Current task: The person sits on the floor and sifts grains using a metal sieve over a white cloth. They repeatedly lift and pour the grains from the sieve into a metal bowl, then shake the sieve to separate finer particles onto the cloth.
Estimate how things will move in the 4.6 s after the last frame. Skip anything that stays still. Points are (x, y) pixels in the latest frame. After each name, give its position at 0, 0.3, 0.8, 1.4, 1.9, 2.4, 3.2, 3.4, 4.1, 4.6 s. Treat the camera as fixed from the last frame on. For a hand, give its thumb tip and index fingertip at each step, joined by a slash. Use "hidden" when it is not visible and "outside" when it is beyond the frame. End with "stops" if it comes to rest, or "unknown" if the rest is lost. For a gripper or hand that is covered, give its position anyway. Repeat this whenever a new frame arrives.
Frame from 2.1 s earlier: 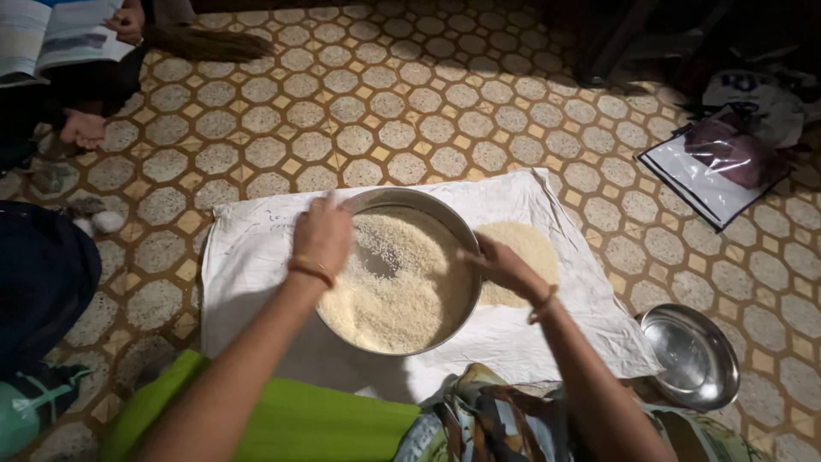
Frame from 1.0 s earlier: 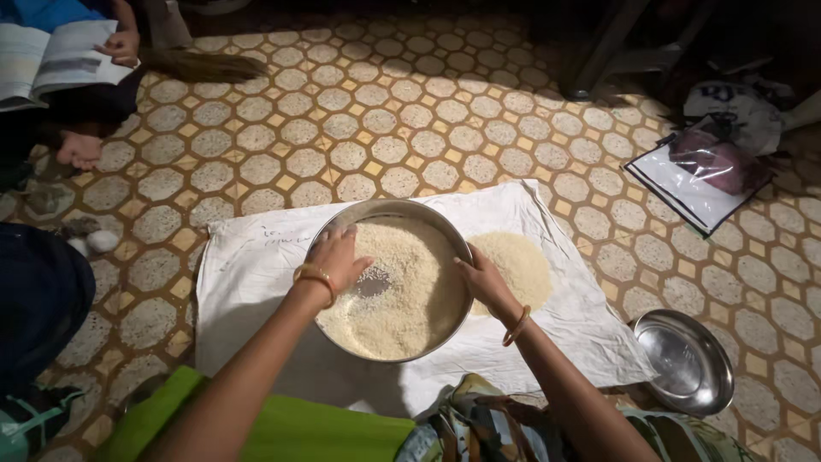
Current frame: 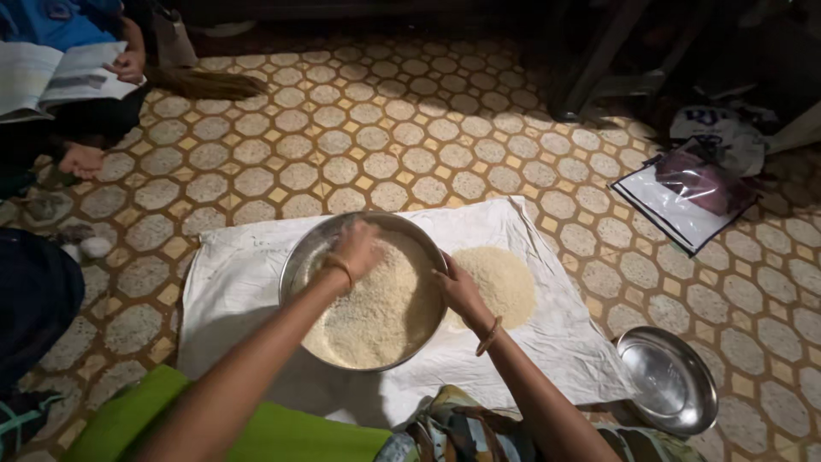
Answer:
left hand: (392, 254)/(375, 239) (419, 302)/(418, 274) (356, 280)/(360, 274) (334, 238)/(335, 241) (340, 241)/(342, 237) (301, 262)/(303, 264) (340, 267)/(338, 270) (370, 288)/(367, 290) (341, 263)/(336, 258) (317, 297)/(303, 299)

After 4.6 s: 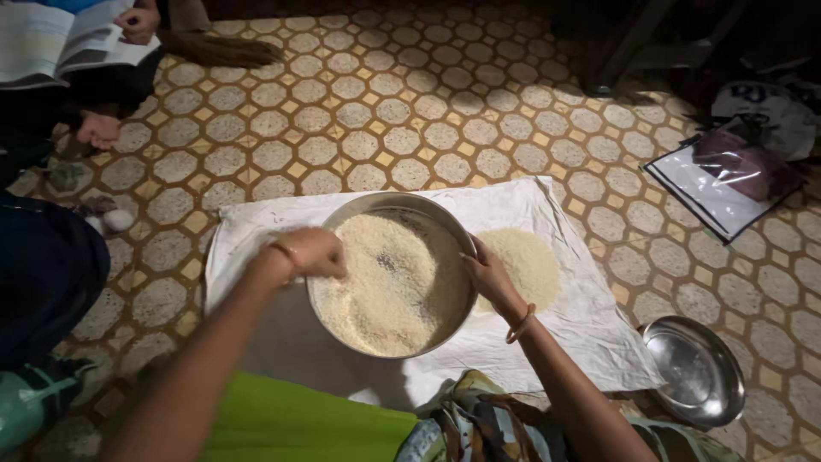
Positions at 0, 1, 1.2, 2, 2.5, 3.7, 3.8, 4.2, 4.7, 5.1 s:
left hand: (342, 278)/(329, 279) (377, 272)/(367, 283) (389, 333)/(373, 342) (450, 323)/(437, 340) (415, 294)/(406, 311) (394, 305)/(398, 283) (400, 305)/(401, 292) (379, 266)/(385, 266) (370, 289)/(368, 276) (387, 295)/(383, 279)

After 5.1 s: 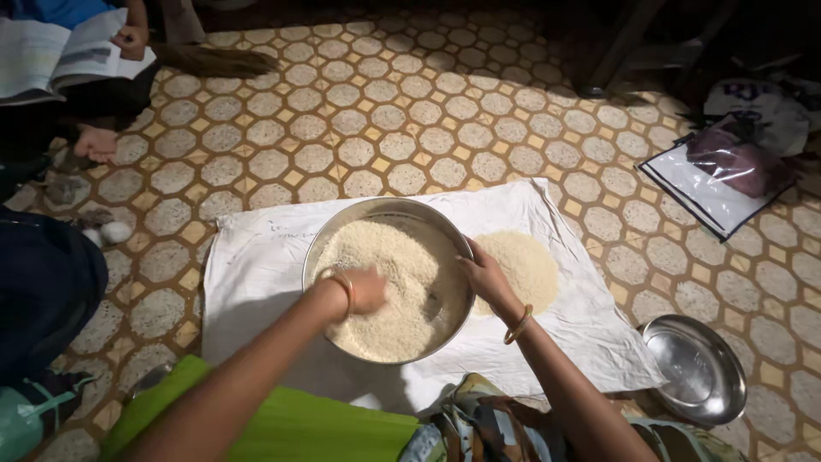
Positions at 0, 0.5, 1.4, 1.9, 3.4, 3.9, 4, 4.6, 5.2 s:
left hand: (383, 300)/(379, 284) (412, 321)/(424, 292) (352, 258)/(351, 257) (376, 251)/(373, 252) (387, 250)/(388, 251) (252, 217)/(253, 220) (292, 198)/(293, 207) (400, 257)/(392, 226) (392, 308)/(400, 298)

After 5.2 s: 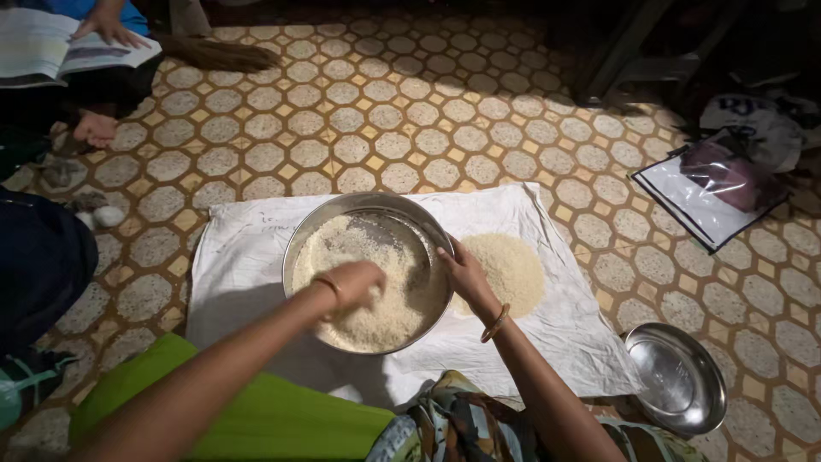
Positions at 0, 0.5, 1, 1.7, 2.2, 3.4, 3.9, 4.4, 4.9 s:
left hand: (374, 304)/(383, 295) (348, 233)/(357, 221) (361, 268)/(369, 262) (365, 283)/(369, 282) (348, 297)/(336, 313) (387, 294)/(400, 287) (402, 256)/(412, 243) (409, 335)/(407, 327) (363, 265)/(382, 269)

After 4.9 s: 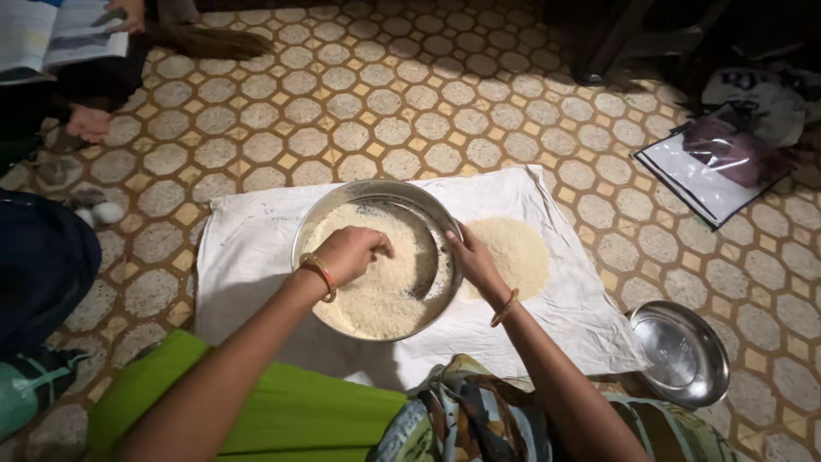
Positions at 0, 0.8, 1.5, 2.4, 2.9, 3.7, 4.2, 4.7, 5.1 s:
left hand: (370, 250)/(390, 254) (414, 287)/(405, 260) (401, 313)/(409, 300) (352, 224)/(360, 226) (333, 235)/(346, 216) (356, 238)/(353, 240) (356, 235)/(353, 237) (356, 235)/(356, 237) (382, 227)/(383, 229)

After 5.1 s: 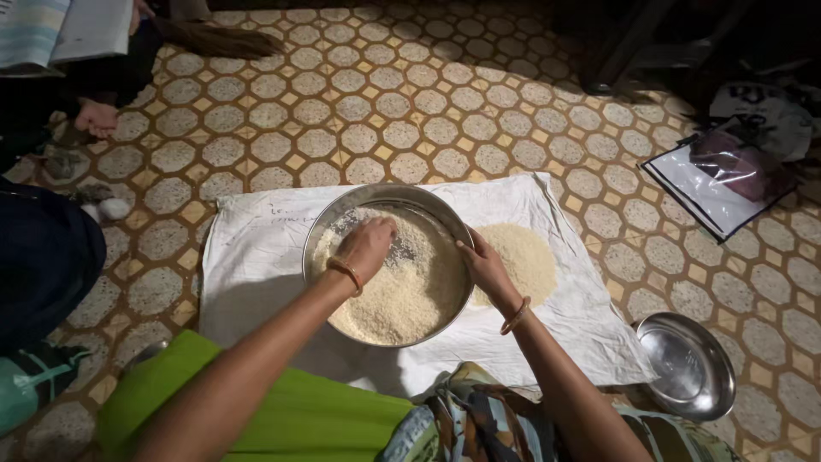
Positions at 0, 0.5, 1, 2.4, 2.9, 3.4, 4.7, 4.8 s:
left hand: (388, 233)/(390, 234) (380, 241)/(381, 245) (378, 249)/(382, 245) (395, 245)/(369, 211) (446, 271)/(438, 244) (384, 258)/(393, 256) (393, 256)/(401, 252) (383, 242)/(387, 229)

